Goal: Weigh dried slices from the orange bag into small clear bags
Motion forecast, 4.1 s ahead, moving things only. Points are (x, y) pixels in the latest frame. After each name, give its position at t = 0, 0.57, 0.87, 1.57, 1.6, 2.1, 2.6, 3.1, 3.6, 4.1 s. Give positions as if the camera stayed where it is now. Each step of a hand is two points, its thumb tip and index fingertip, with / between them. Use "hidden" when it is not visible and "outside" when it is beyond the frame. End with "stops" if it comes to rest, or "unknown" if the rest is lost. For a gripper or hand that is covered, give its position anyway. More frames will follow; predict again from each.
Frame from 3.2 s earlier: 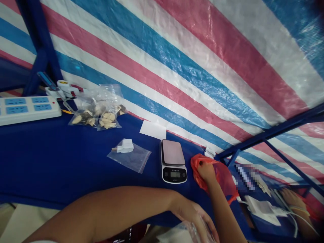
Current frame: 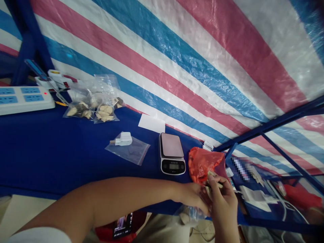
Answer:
small clear zip bag: hidden (191, 213) (191, 212) (191, 209) (191, 209) (184, 207) (204, 191) (178, 150) (178, 150) (182, 152)
handful of pale dried slices: (213, 180) (211, 181) (216, 180) (227, 192) (227, 194) (212, 205) (206, 186) (202, 171) (227, 187) (211, 178)
right hand: (209, 177)/(212, 181) (205, 180)/(212, 182) (212, 180)/(217, 184) (219, 193)/(220, 182) (219, 194)/(220, 182) (209, 205)/(204, 194) unknown

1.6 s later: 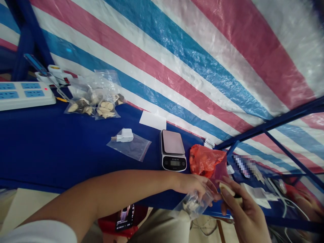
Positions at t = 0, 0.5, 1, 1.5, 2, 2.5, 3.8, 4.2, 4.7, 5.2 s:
small clear zip bag: (192, 205) (185, 202) (206, 187) (180, 147) (180, 147) (183, 149) (182, 152) (183, 154) (168, 134) (161, 118)
handful of pale dried slices: (228, 190) (213, 201) (207, 182) (203, 168) (228, 184) (212, 175) (184, 170) (185, 172) (176, 160) (189, 155)
left hand: (203, 202)/(214, 193) (202, 188)/(214, 192) (202, 190)/(206, 177) (180, 115)/(176, 113) (184, 103)/(181, 106) (183, 135)/(181, 132) (176, 141)/(179, 138) (179, 140)/(183, 139) (169, 119)/(172, 119) (160, 103)/(162, 103)
right hand: (220, 191)/(221, 179) (210, 201)/(205, 190) unknown

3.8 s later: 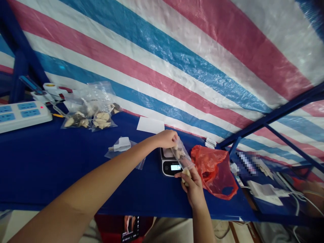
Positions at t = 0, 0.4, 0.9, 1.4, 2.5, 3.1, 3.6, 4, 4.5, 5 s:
small clear zip bag: (182, 155) (183, 158) (167, 139) (157, 123) (183, 142) (173, 139) (178, 141) (183, 144) (180, 144) (190, 177)
handful of pale dried slices: (186, 175) (186, 177) (176, 165) (187, 159) (194, 170) (191, 176) (187, 170) (191, 176) (201, 179) (219, 183)
left hand: (175, 145)/(178, 141) (178, 144)/(182, 142) (165, 124)/(168, 123) (153, 110)/(156, 109) (172, 126)/(175, 126) (178, 161)/(180, 158) (184, 159)/(182, 161) (188, 165)/(185, 166) (193, 165)/(192, 167) (201, 169)/(199, 174)
right hand: (182, 172)/(183, 161) (183, 172)/(182, 165) (179, 172)/(177, 166) (186, 164)/(185, 161) (196, 176)/(194, 174) (190, 182)/(188, 179) (187, 176)/(185, 174) (185, 174)/(185, 172) (190, 168)/(192, 161) (210, 177)/(216, 177)

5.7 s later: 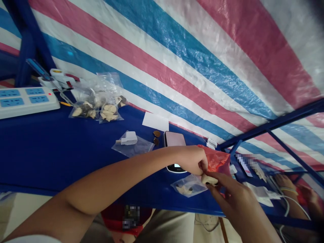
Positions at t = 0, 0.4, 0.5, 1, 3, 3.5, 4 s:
small clear zip bag: (188, 185) (189, 184) (189, 183) (196, 176) (184, 149) stops
handful of pale dried slices: (209, 180) (204, 178) (203, 179) (191, 182) (180, 146) stops
dark-edged dried slice: (159, 157) (159, 157) (159, 157) (159, 157) (159, 157) (159, 159) (207, 176)
left hand: (199, 175)/(205, 179) (200, 175)/(206, 176) (202, 175)/(206, 174) (210, 161)/(210, 157) unknown
right hand: (211, 183)/(206, 176) (207, 184)/(206, 172) (207, 185)/(207, 170) (212, 173)/(211, 172) (213, 164)/(210, 168) (161, 160)/(158, 160) (206, 178)/(206, 179)

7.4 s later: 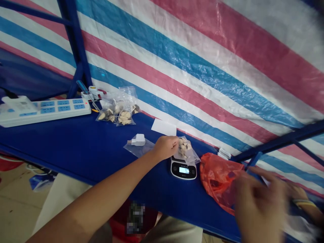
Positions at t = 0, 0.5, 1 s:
left hand: (176, 143)/(171, 147) (170, 135)/(172, 134) (169, 134)/(171, 133)
right hand: (221, 170)/(225, 167) (197, 159)/(196, 157) (205, 151)/(201, 148)

